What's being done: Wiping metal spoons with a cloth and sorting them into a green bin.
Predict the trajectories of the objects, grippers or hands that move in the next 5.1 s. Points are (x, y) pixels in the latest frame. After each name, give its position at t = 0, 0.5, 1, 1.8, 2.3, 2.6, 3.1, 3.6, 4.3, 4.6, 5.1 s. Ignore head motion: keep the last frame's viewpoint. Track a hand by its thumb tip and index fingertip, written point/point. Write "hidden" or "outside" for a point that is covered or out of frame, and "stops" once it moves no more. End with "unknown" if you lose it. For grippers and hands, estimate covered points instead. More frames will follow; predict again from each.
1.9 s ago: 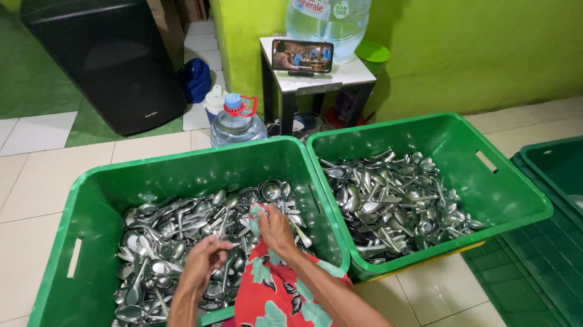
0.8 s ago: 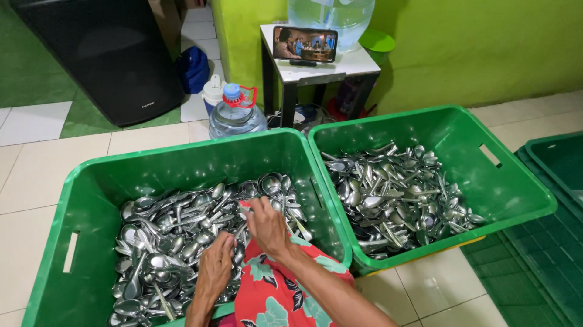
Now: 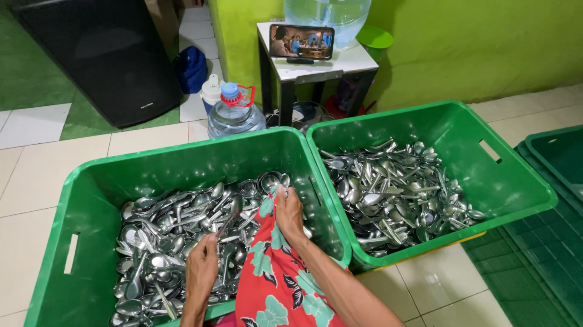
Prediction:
red floral cloth: (276, 272) (278, 277) (279, 284) (274, 269) (278, 270) (277, 270) (278, 283) (277, 286) (279, 287) (275, 277) (279, 289)
metal spoon: (228, 221) (229, 218) (234, 233) (235, 202) (252, 222) (256, 225) (237, 227) (222, 231) (202, 234) (225, 224) (218, 234)
left hand: (213, 237)/(219, 233) (218, 243)/(220, 243) (226, 242)/(234, 249) (228, 225)/(237, 229) (255, 236)/(258, 242) (253, 248)/(258, 250) (239, 224)/(232, 208) (205, 218)/(212, 221) (173, 227)/(181, 231) (202, 228)/(197, 218) (206, 226)/(211, 223)
right hand: (282, 189)/(282, 200) (261, 206)/(258, 195) (249, 213)/(247, 210) (269, 196)/(262, 194) (257, 204)/(259, 206) (265, 198)/(263, 202) (248, 225)/(240, 218) (234, 239)/(232, 233) (242, 246)/(241, 241) (255, 203)/(258, 195) (232, 238)/(234, 237)

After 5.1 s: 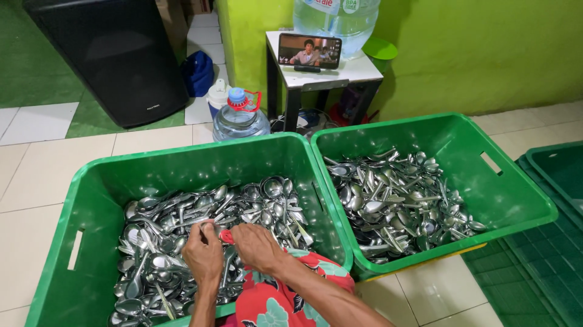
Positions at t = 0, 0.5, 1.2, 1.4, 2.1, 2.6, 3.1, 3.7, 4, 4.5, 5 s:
red floral cloth: (281, 292) (280, 291) (279, 289) (279, 290) (280, 292) (277, 284) (276, 284) (275, 288) (275, 280) stops
metal spoon: (221, 235) (214, 235) (216, 238) (212, 240) (205, 233) (240, 232) (243, 229) (237, 232) (243, 225) (238, 224) (239, 220)
left hand: (210, 227)/(215, 224) (195, 226)/(197, 221) (195, 226)/(196, 223) (184, 227)/(186, 226) (201, 222)/(200, 225) (232, 233)/(244, 238) (237, 237)/(249, 250) (231, 236)/(238, 244) (238, 239)/(246, 240) (230, 238)/(231, 232) (234, 237)/(239, 234)
right hand: (236, 239)/(238, 238) (229, 249)/(240, 241) (229, 250)/(231, 255) (230, 254)/(243, 261) (236, 266)/(243, 268) (254, 222)/(252, 201) (255, 210)/(254, 211) (242, 224)/(232, 207) (264, 204)/(261, 202) (265, 204)/(262, 197) (266, 206)/(264, 203)

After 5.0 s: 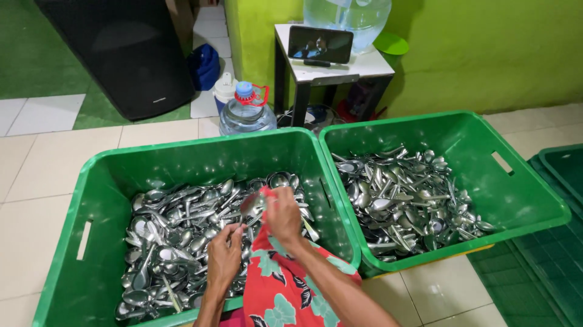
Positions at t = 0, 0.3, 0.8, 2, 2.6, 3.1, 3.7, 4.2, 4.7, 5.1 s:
red floral cloth: (281, 274) (282, 273) (282, 280) (286, 291) (282, 280) (285, 285) stops
metal spoon: (245, 213) (253, 212) (257, 214) (209, 245) (228, 221) (227, 223) (216, 234) (208, 235) (214, 220) (196, 209)
left hand: (240, 231)/(244, 228) (249, 232)/(258, 235) (255, 231)/(246, 238) (174, 221)/(184, 218) (222, 206)/(218, 212) (213, 207)/(218, 209) (195, 210)/(203, 217) (184, 207)/(190, 211) (200, 211)/(210, 222) (199, 217)/(209, 212)
right hand: (272, 201)/(270, 197) (274, 195)/(270, 188) (254, 215)/(252, 221) (238, 257)/(227, 250) (251, 215)/(248, 228) (235, 232)/(235, 225) (231, 238)/(240, 243) (231, 241)/(242, 248) (237, 229)/(243, 237) (242, 224)/(245, 235)

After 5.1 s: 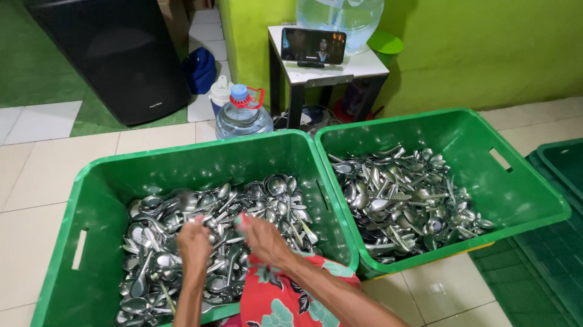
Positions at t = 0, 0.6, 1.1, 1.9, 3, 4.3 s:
red floral cloth: (283, 289) (281, 285) (282, 284) (281, 284) (279, 277) (281, 277)
metal spoon: (191, 214) (243, 229) (235, 229) (237, 229) (242, 217) (246, 241)
left hand: (195, 223)/(205, 217) (240, 239)/(246, 251) (231, 241)/(237, 242) (234, 241)/(240, 241) (243, 239)/(244, 231) (221, 206)/(235, 201)
right hand: (238, 228)/(241, 240) (250, 221)/(251, 218) (244, 219)/(239, 211) (246, 220)/(236, 211) (255, 211)/(252, 200) (248, 211)/(243, 205)

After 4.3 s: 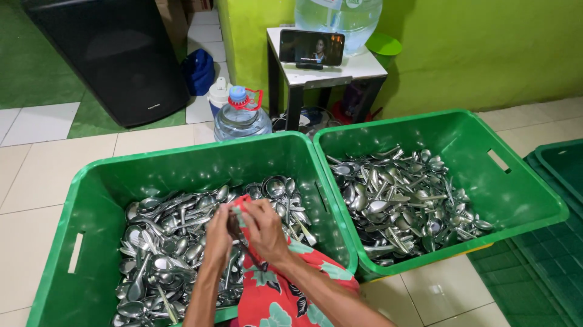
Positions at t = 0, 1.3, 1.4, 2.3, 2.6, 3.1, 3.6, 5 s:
red floral cloth: (280, 280) (280, 294) (284, 292) (281, 288) (278, 281) (280, 289) (280, 293) (282, 295)
metal spoon: (244, 243) (194, 218) (192, 209) (237, 232) (243, 225) (234, 220) (214, 217) (208, 223)
left hand: (220, 208)/(233, 203) (194, 214)/(202, 207) (190, 211)/(194, 200) (234, 247)/(237, 243) (234, 240)/(247, 239) (233, 235)/(234, 227) (220, 225)/(221, 214) (201, 218)/(204, 221)
right hand: (247, 213)/(241, 207) (233, 241)/(242, 243) (238, 231)/(242, 237) (241, 231)/(232, 221) (262, 207)/(258, 196) (241, 228)/(237, 217) (235, 249)/(234, 235) (235, 235)/(230, 221)

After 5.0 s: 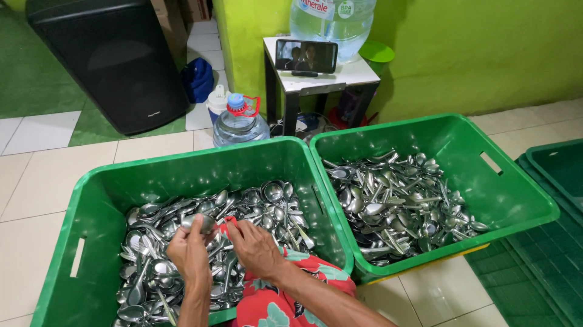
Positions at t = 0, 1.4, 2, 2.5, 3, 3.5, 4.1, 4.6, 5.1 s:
red floral cloth: (281, 293) (281, 289) (279, 281) (280, 295) (278, 281) (269, 272) (274, 275) (278, 273) (280, 285)
metal spoon: (208, 224) (232, 231) (243, 235) (260, 195) hidden hidden hidden hidden hidden
left hand: (200, 220)/(204, 223) (231, 240)/(232, 236) (236, 248)/(241, 252) (249, 199)/(258, 193) (243, 224)/(253, 231) (234, 228)/(231, 227) (243, 230)/(229, 224) (260, 243)/(267, 243) (178, 235)/(182, 233)
right hand: (233, 236)/(228, 222) (241, 228)/(240, 218) (257, 220)/(246, 215) (250, 234)/(248, 238) (253, 226)/(247, 211) (257, 220)/(254, 209) (265, 210)/(260, 217) (267, 216)/(260, 211) (260, 230)/(266, 218)

